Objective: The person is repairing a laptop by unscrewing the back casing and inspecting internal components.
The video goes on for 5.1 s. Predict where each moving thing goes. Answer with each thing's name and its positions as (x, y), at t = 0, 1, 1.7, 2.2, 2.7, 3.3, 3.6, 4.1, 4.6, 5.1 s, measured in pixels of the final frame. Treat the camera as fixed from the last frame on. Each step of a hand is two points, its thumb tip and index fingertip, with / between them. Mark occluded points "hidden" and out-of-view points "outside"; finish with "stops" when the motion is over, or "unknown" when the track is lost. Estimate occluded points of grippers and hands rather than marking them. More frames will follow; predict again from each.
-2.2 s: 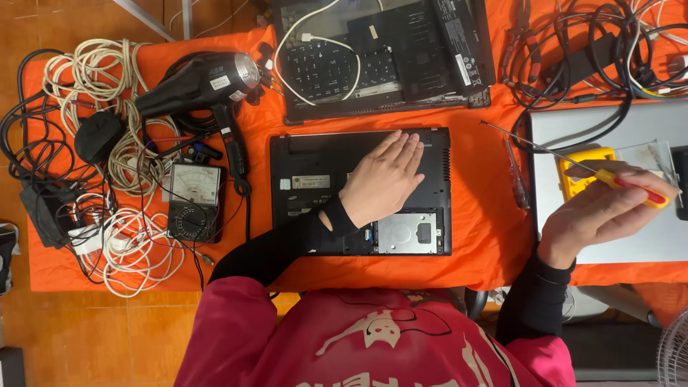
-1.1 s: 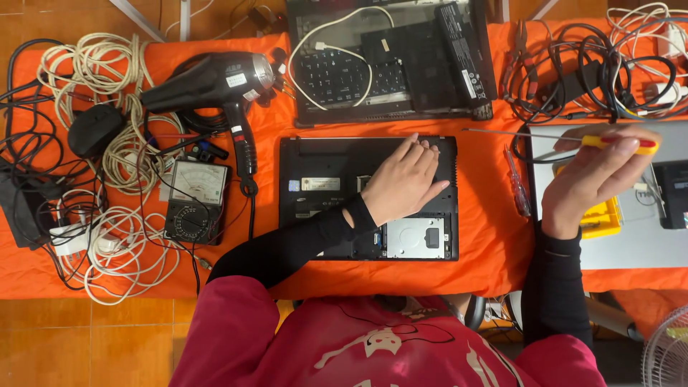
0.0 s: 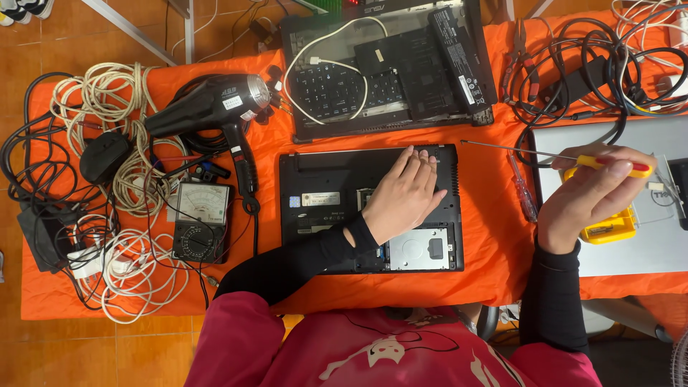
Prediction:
long screwdriver with yellow and red handle: (576, 159) (577, 161) (547, 153) (546, 155) (545, 157) (553, 159) (552, 159) (545, 158) stops
right hand: (625, 169)/(602, 161) (626, 165)/(605, 162) (582, 150)/(568, 152) (581, 151)/(568, 157) (582, 158)/(569, 156) (595, 159)/(581, 159) (594, 161)/(577, 159) (585, 158)/(568, 161) (579, 156)/(565, 158) (576, 155)/(564, 159)

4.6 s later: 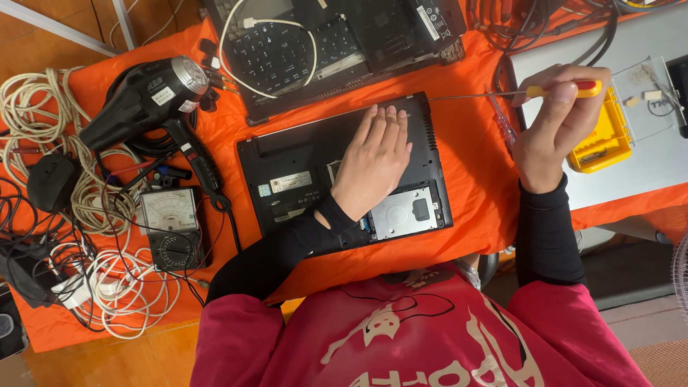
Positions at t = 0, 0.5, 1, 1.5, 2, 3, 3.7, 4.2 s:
long screwdriver with yellow and red handle: (525, 92) (523, 93) (515, 91) (463, 72) (468, 78) (473, 70) (467, 73) (467, 48)
right hand: (568, 84)/(552, 88) (564, 84)/(551, 90) (547, 80)/(541, 84) (463, 62)/(476, 38) (465, 75)/(487, 52) (469, 65)/(501, 32) (459, 72)/(485, 46) (456, 46)/(486, 20)

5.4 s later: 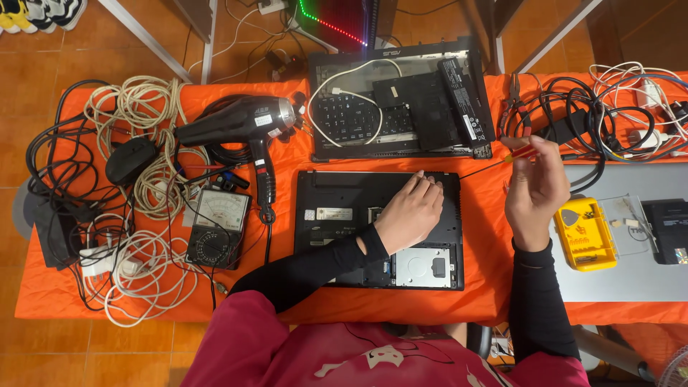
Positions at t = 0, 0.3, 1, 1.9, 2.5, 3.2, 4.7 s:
long screwdriver with yellow and red handle: (504, 160) (503, 149) (508, 149) (500, 149) (511, 150) (517, 151) (512, 165)
left hand: (432, 210)/(436, 186) (433, 205)/(437, 182) (439, 205)/(439, 179) (438, 206)/(449, 179) (442, 206)/(454, 180) (443, 208)/(453, 182) (443, 214)/(449, 190)
right hand: (518, 156)/(528, 138) (500, 146)/(519, 143) (522, 142)/(522, 122) (504, 142)/(514, 125) (492, 150)/(507, 141) (507, 152)/(511, 136) (508, 160)/(525, 156)

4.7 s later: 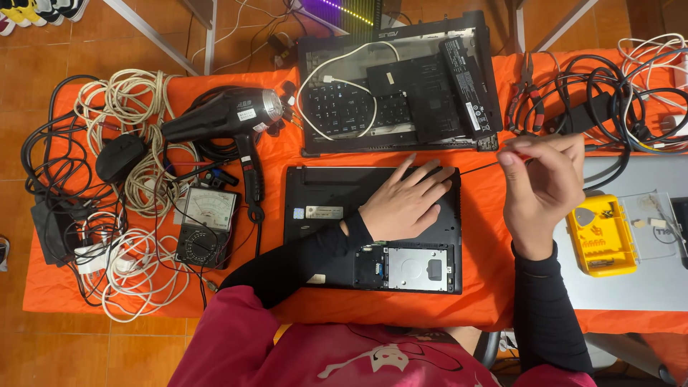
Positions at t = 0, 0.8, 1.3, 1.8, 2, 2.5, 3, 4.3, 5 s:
long screwdriver with yellow and red handle: (505, 160) (502, 160) (502, 161) (504, 160) (504, 160) (501, 158) (501, 159) (506, 150) (517, 152)
right hand: (501, 155)/(519, 150) (507, 150)/(522, 138) (501, 156)/(521, 148) (506, 153)/(521, 142) (514, 152)/(531, 131) (508, 153)/(525, 132) (507, 155)/(523, 140) (505, 152)/(523, 134) (515, 148)/(535, 130)

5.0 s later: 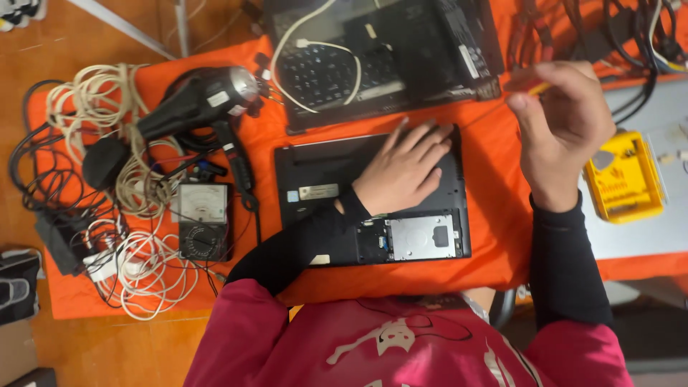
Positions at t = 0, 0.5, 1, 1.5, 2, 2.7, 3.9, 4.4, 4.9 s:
long screwdriver with yellow and red handle: (516, 98) (508, 109) (506, 108) (506, 106) (510, 105) (502, 110) (500, 115) (500, 111) (500, 109)
right hand: (513, 93)/(536, 69) (523, 97)/(544, 78) (520, 98)/(538, 79) (531, 97)/(550, 63) (531, 92)/(548, 64) (504, 107)/(531, 82) (497, 111)/(531, 83) (504, 108)/(532, 81) (508, 107)/(530, 77)

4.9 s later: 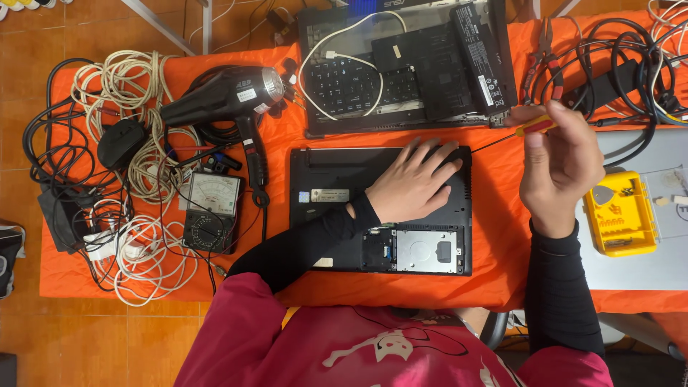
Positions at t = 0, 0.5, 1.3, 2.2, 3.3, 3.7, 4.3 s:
right hand: (524, 131)/(547, 106) (525, 131)/(548, 105) (539, 121)/(564, 91) (528, 125)/(553, 99) (520, 122)/(550, 93) (531, 126)/(556, 106) (522, 128)/(559, 110)

